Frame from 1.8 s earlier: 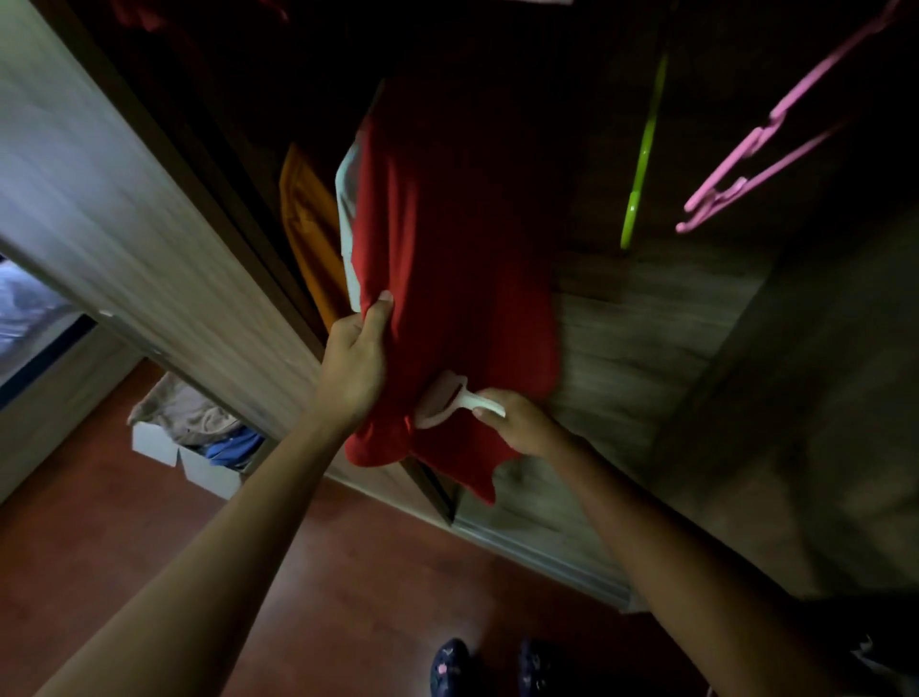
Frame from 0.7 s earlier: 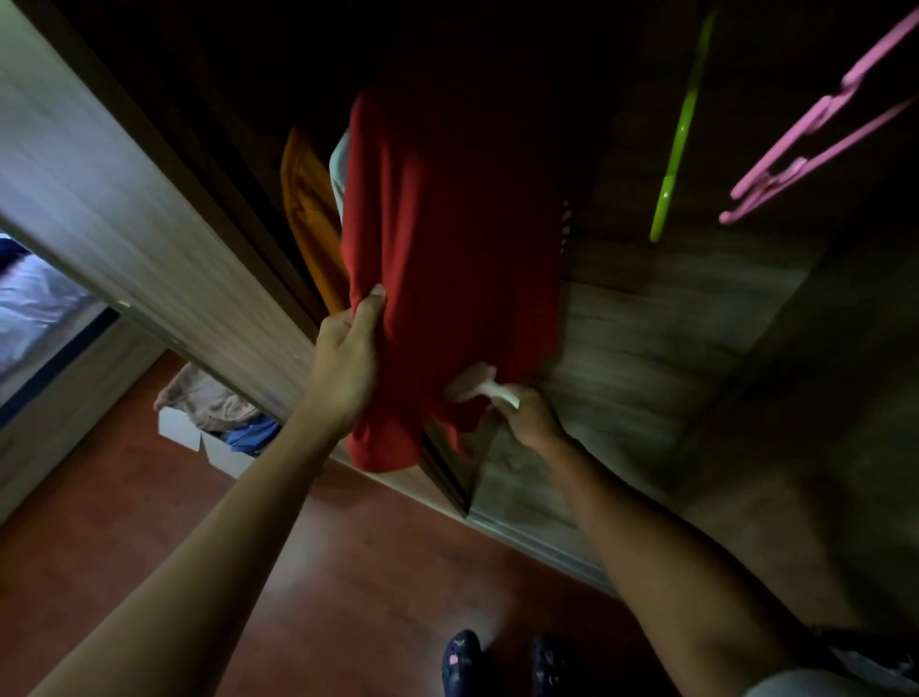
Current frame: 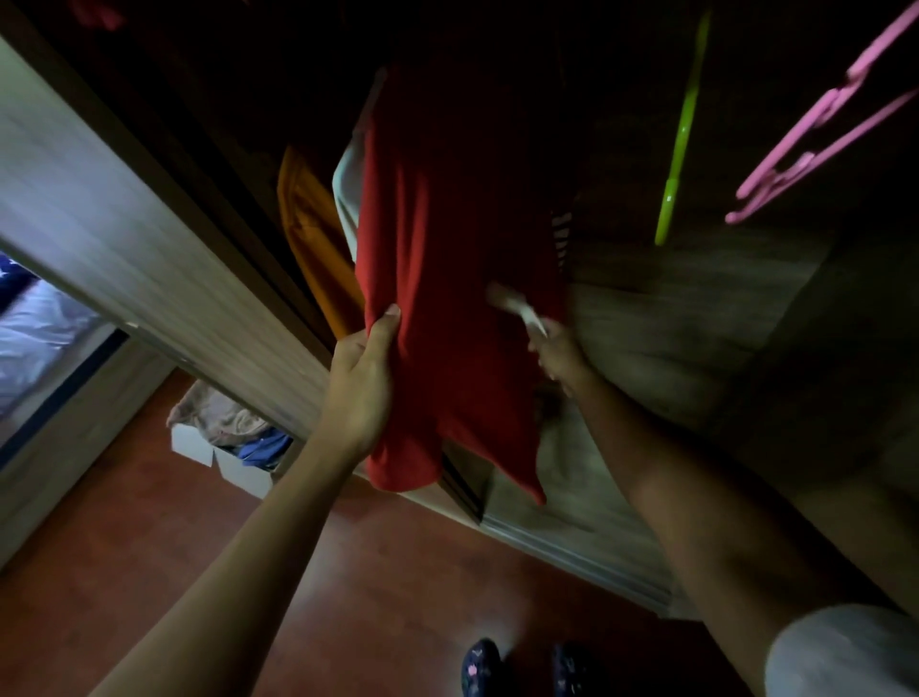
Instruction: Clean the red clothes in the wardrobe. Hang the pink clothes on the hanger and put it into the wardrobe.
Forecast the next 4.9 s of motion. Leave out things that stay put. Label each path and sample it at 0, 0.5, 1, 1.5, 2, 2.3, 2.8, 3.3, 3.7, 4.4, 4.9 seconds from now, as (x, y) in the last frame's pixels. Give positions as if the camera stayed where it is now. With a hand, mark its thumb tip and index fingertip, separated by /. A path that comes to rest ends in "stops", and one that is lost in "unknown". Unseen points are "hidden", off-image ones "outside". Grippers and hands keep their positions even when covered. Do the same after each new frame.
white lint roller: (517, 305) (504, 410) (722, 575) hidden hidden hidden hidden hidden hidden hidden hidden
plain red shirt: (448, 280) (456, 280) (487, 376) hidden hidden hidden hidden hidden (448, 243) stops
left hand: (393, 305)/(429, 353) (419, 304)/(437, 366) (636, 523)/(635, 518) unknown
right hand: (531, 327)/(525, 331) (528, 424)/(520, 433) (726, 660)/(712, 647) unknown

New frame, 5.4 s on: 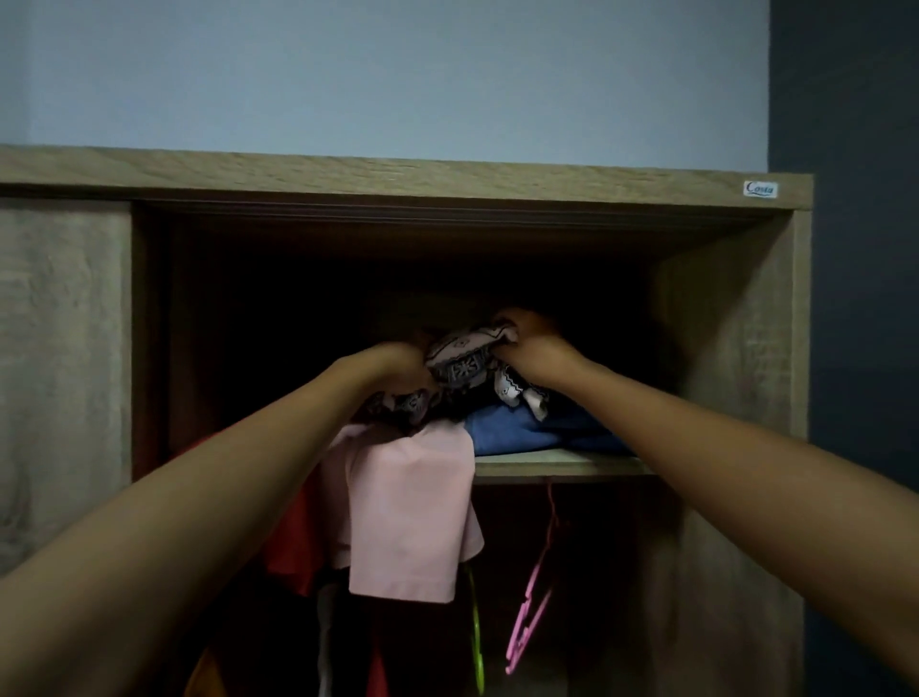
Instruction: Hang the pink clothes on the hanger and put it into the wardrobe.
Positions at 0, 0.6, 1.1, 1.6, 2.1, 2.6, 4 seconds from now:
folded black-and-white patterned garment: (462, 374) (578, 372) (589, 391) stops
pink polo shirt: (408, 503) (408, 503) (413, 501) (413, 477) (464, 574) (416, 605) outside
left hand: (437, 391)/(431, 365) (547, 375)/(560, 356) (464, 407)/(437, 413) (447, 386)/(440, 391) (337, 389)/(342, 388) (398, 423)/(374, 420) (236, 447)/(276, 444)
right hand: (493, 349)/(488, 326) (608, 372)/(603, 347) (536, 359)/(549, 364) (477, 347)/(490, 370) (429, 429)/(445, 428) (415, 537)/(410, 508) (440, 447)/(439, 442)

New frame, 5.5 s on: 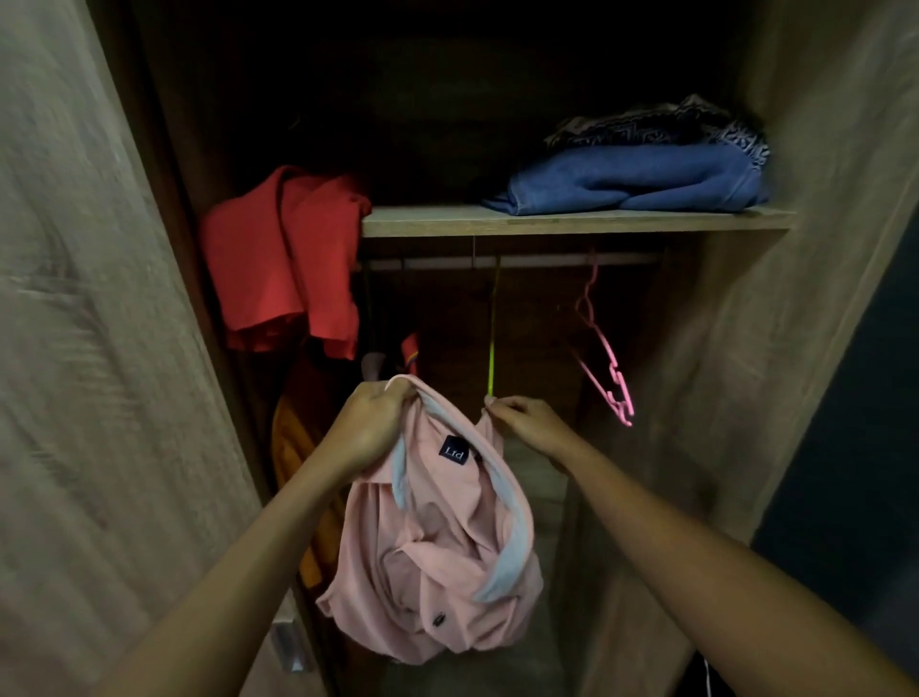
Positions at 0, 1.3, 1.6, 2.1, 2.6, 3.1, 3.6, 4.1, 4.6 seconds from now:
pink polo shirt: (434, 532) (383, 533) (373, 549) (420, 608) outside outside outside outside outside
green plastic hanger: (492, 345) (477, 355) (473, 379) outside hidden hidden hidden hidden hidden
left hand: (404, 380)/(408, 416) (385, 351)/(395, 384) (374, 366)/(368, 399) (426, 390)/(434, 427) (596, 438)/(597, 493) outside (625, 505)/(625, 509) (597, 407)/(593, 409) (526, 391)/(529, 395)
right hand: (483, 401)/(485, 410) (493, 328)/(493, 334) (488, 313)/(497, 337) (598, 454)/(622, 500) outside outside outside outside outside

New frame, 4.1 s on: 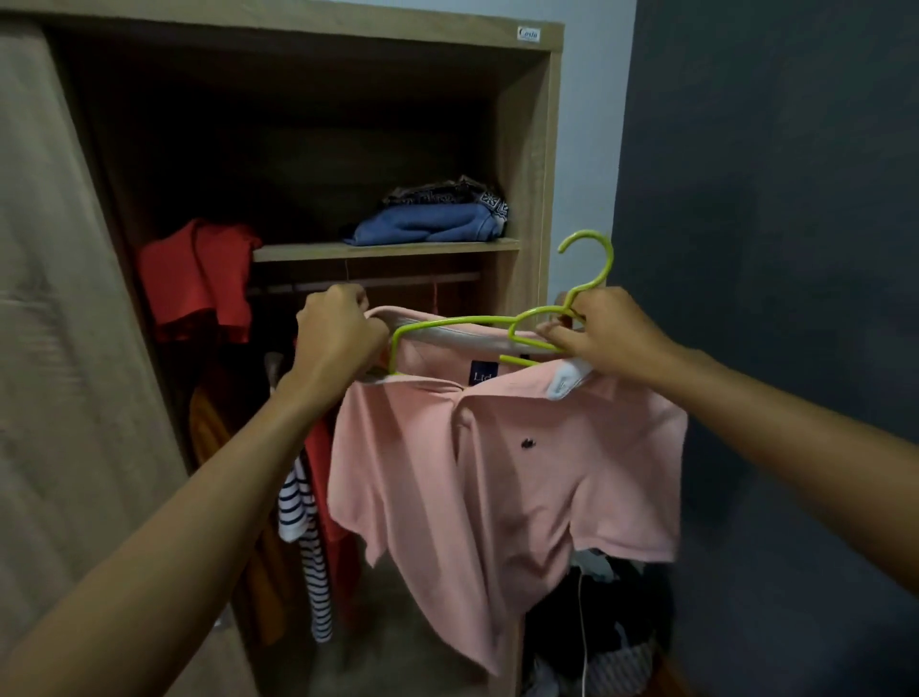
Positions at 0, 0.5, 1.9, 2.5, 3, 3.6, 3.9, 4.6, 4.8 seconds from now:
pink polo shirt: (495, 474) (458, 508) (423, 489) (426, 473) (416, 466) (383, 473) (366, 479) (434, 466) (450, 460)
green plastic hanger: (517, 342) (491, 359) (451, 356) (441, 299) (436, 309) (406, 339) (396, 344) (384, 356) (385, 368)
left hand: (365, 324)/(364, 326) (334, 322)/(333, 322) (385, 335)/(373, 355) (393, 310)/(361, 338) (379, 285)/(372, 293) (350, 324)/(340, 337) (345, 330)/(334, 348) (320, 344)/(319, 342) (298, 348)/(298, 346)
right hand: (542, 326)/(568, 338) (551, 260)/(547, 287) (443, 261)/(456, 283) (424, 167)/(432, 196) (430, 180)/(433, 208) (449, 321)/(458, 319) (443, 312)/(452, 307) (439, 335)/(450, 354) (434, 347)/(443, 363)

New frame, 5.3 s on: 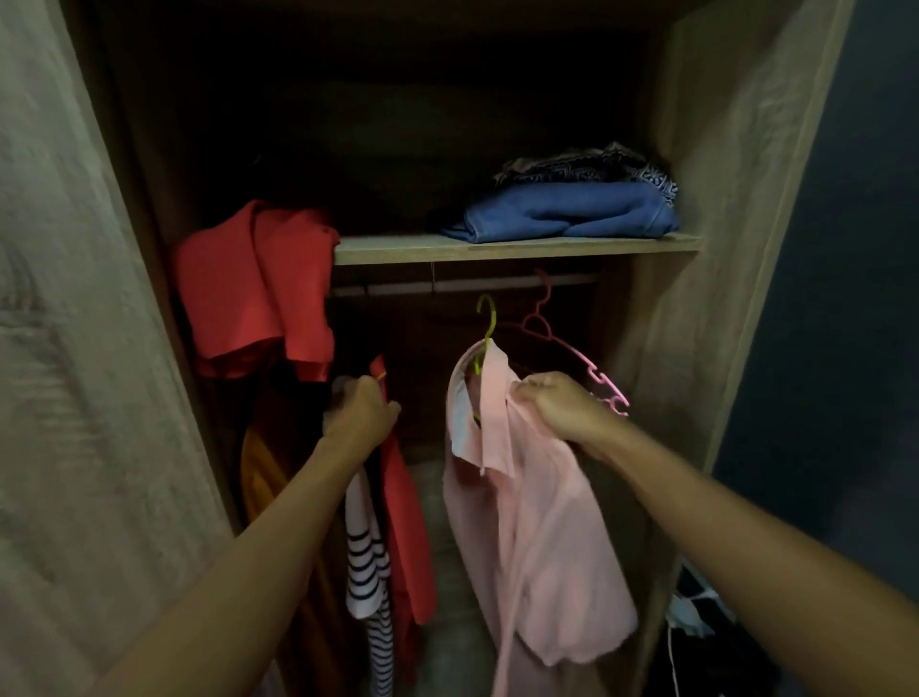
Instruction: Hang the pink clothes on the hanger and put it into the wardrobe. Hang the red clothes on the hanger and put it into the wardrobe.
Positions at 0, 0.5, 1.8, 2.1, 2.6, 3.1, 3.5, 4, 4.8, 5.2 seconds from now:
pink polo shirt: (531, 517) (477, 478) (425, 417) stops
green plastic hanger: (484, 345) (456, 292) (444, 296) stops
red polo shirt with white trim: (258, 290) (258, 290) (343, 337) (353, 368) (452, 285) (552, 393) (461, 474) (435, 507) (543, 586) (505, 542)
left hand: (398, 402)/(373, 401) (399, 402)/(385, 391) (386, 306)/(360, 297) (403, 343)/(373, 318) (265, 330)/(233, 214) (328, 264)/(353, 266) (389, 268)/(413, 286) (390, 267)/(412, 253) (450, 366)/(447, 367) (465, 352)/(452, 392)
right hand: (514, 389)/(512, 414) (470, 342)/(473, 366) (350, 151)/(386, 168) (339, 238)/(352, 203) (488, 189)/(469, 186) (550, 297)/(535, 304) (536, 386)/(522, 376) (447, 457)/(474, 393) (485, 317)/(486, 312) (525, 362)/(556, 401)

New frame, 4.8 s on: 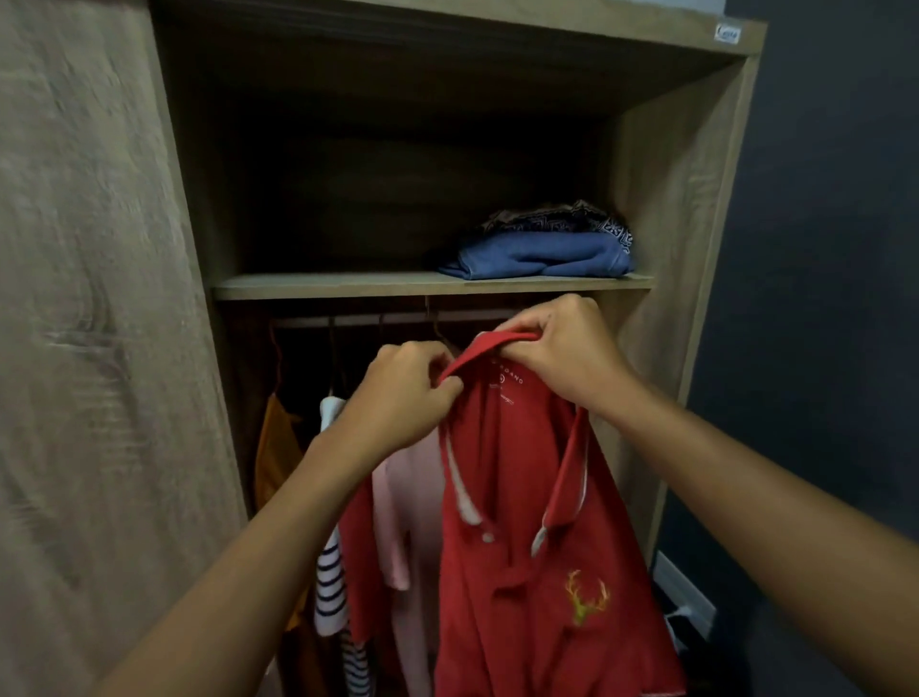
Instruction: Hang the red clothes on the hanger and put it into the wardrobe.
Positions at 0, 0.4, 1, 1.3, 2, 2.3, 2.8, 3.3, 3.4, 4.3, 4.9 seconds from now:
red polo shirt with white trim: (538, 546) (502, 530) (453, 482) (448, 480) (473, 542) (531, 564) (717, 643) outside outside outside (871, 667)
pink plastic hanger: (552, 383) (552, 383) (517, 364) (514, 368) (595, 434) (713, 493) outside hidden hidden outside outside
left hand: (458, 379)/(455, 381) (465, 371)/(457, 403) (457, 369)/(447, 393) (434, 370)/(428, 392) (482, 396)/(476, 425) (537, 406)/(529, 438) (688, 404)/(677, 441) (875, 351)/(863, 359) (826, 356)/(850, 347) (702, 412)/(727, 405) (758, 384)/(778, 369)
right hand: (487, 339)/(488, 335) (515, 379)/(541, 413) (502, 366)/(507, 381) (493, 370)/(506, 370) (581, 459)/(583, 462) (659, 482)/(660, 489) outside outside outside outside (861, 317)/(882, 335)

